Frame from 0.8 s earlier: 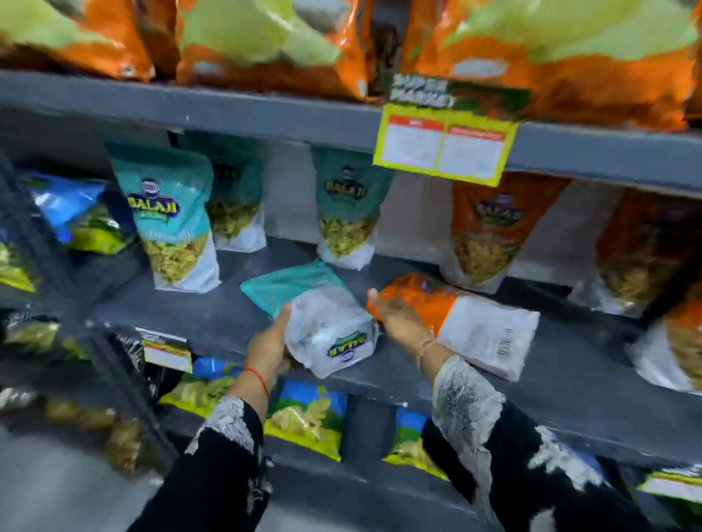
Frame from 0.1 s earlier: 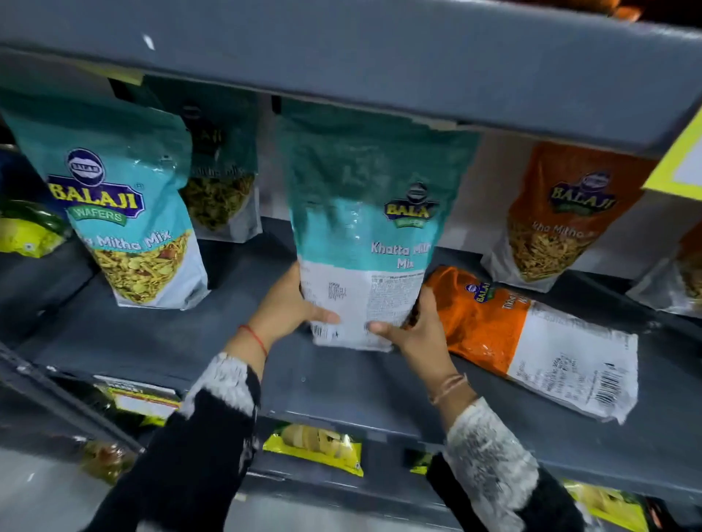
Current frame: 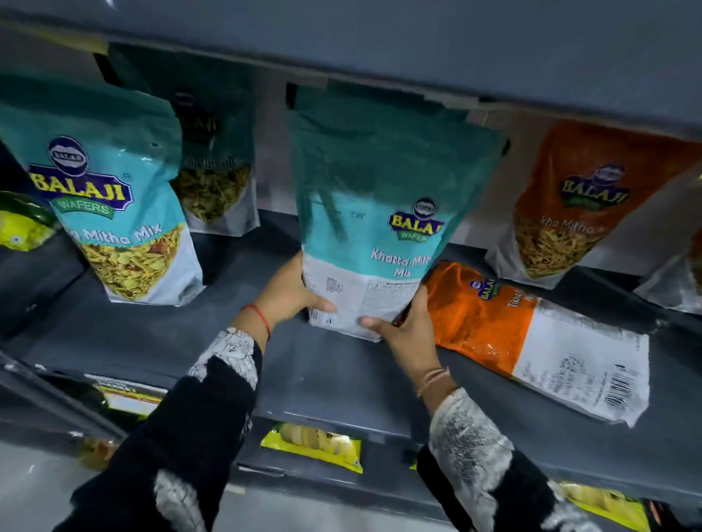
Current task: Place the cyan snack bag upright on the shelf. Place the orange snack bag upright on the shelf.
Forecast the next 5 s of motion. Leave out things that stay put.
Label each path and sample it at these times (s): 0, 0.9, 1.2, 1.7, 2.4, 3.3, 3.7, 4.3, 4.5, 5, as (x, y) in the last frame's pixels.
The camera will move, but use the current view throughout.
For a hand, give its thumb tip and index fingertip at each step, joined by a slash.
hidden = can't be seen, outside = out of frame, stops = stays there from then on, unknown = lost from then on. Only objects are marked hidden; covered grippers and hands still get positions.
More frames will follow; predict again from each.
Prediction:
cyan Balaji snack bag: (378, 214) (363, 222) (364, 222) (363, 235) stops
orange Balaji snack bag: (537, 340) (537, 340) (537, 340) (518, 337) (626, 286) (608, 272) (592, 258) (639, 355) (647, 356) (697, 370)
left hand: (333, 314)/(328, 261) (333, 334)/(317, 273) (343, 331)/(320, 281) (488, 386)/(491, 388) (621, 385)/(577, 316) (558, 363)/(515, 295) (554, 356)/(518, 296) (562, 473)/(551, 397) (566, 472)/(546, 398) outside
right hand: (365, 321)/(392, 288) (368, 331)/(386, 302) (378, 323)/(408, 287) (580, 298)/(577, 285) (633, 359)/(666, 324) (600, 376)/(597, 324) (582, 366)/(583, 322) (607, 471)/(626, 413) (611, 475)/(637, 403) outside

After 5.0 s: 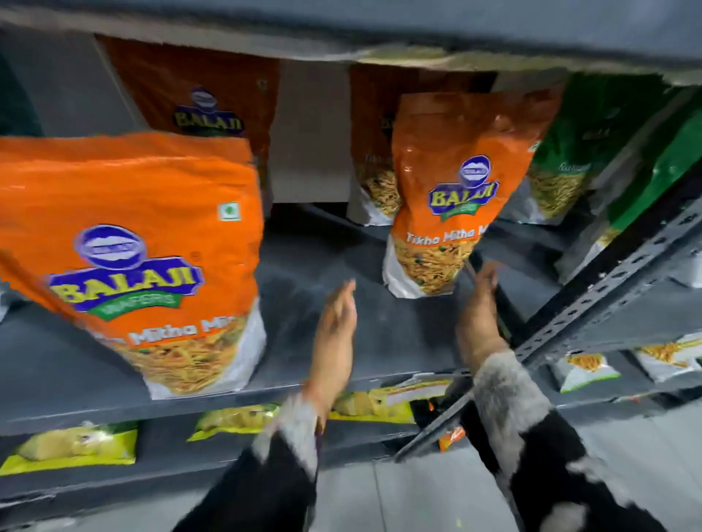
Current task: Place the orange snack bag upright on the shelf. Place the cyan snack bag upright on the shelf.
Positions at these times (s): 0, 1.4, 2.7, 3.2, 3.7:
left hand: (350, 296)/(354, 276) (10, 416)/outside outside outside outside
right hand: (502, 270)/(497, 271) outside/(16, 437) outside outside outside

